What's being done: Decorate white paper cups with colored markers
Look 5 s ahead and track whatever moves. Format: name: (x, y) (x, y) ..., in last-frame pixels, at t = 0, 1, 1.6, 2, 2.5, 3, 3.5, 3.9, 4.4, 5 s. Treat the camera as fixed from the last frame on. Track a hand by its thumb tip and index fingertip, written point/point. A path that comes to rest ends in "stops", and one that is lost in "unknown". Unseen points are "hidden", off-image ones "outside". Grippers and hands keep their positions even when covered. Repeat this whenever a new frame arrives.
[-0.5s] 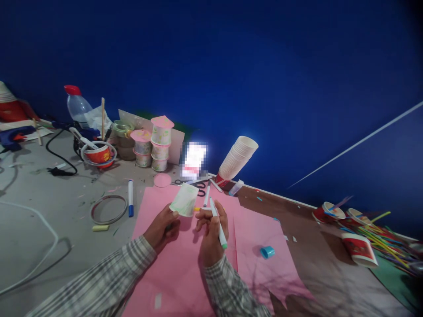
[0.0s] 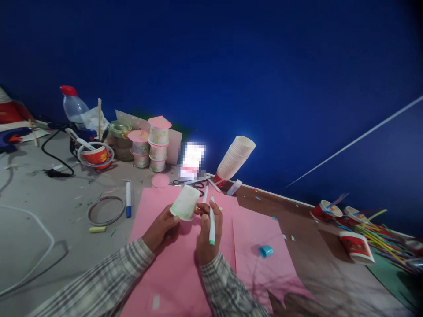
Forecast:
white paper cup with green marks: (185, 203) (197, 213) (194, 214) (194, 216) (194, 219) (182, 201) (174, 194) (175, 194) (180, 199) (175, 195)
white marker with green end: (212, 225) hidden (216, 215) (217, 215) (216, 214) (217, 224) (195, 244) (185, 246) (173, 246) (174, 245)
green marker cap: hidden (175, 232) (173, 232) (172, 233) (169, 229) (165, 225) (161, 221) (162, 222) (168, 221) (175, 221)
left hand: (180, 216)/(184, 206) (181, 217)/(187, 208) (188, 231)/(180, 204) (189, 233)/(183, 207) (182, 217)/(188, 227) (170, 204)/(176, 213) (159, 198)/(170, 212) (157, 197)/(170, 205) (164, 203)/(182, 206) (160, 202)/(181, 205)

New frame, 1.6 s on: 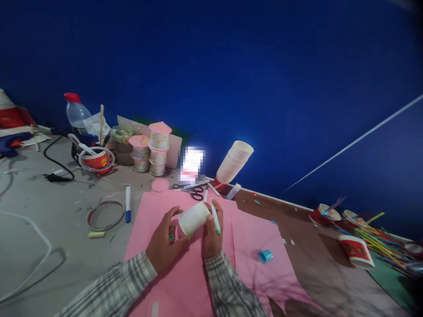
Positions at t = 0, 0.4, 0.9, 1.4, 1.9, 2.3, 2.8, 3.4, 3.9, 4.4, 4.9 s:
white paper cup with green marks: (194, 218) (194, 220) (194, 223) (182, 205) (174, 198) (175, 198) (180, 204) (175, 199) stops
white marker with green end: (215, 219) (216, 219) (215, 218) (217, 228) (195, 249) (185, 251) (173, 251) (174, 250) (186, 242) (191, 239) (195, 236)
green marker cap: (173, 237) (172, 237) (169, 233) (165, 229) (161, 226) (162, 226) (168, 226) (175, 226) (169, 231) (164, 237) (162, 235)
left hand: (188, 236)/(180, 208) (189, 237)/(183, 211) (182, 221)/(188, 232) (170, 209)/(176, 218) (159, 202)/(170, 217) (157, 202)/(170, 210) (164, 207)/(182, 211) (160, 206)/(181, 210) (153, 205)/(172, 205) stops
right hand: (209, 215)/(214, 202) (207, 215)/(213, 202) (208, 214)/(213, 201) (216, 222)/(210, 208) (187, 249)/(184, 230) (174, 250)/(169, 237) (165, 243)/(157, 234) (168, 243)/(160, 238) (176, 237)/(174, 224) unknown

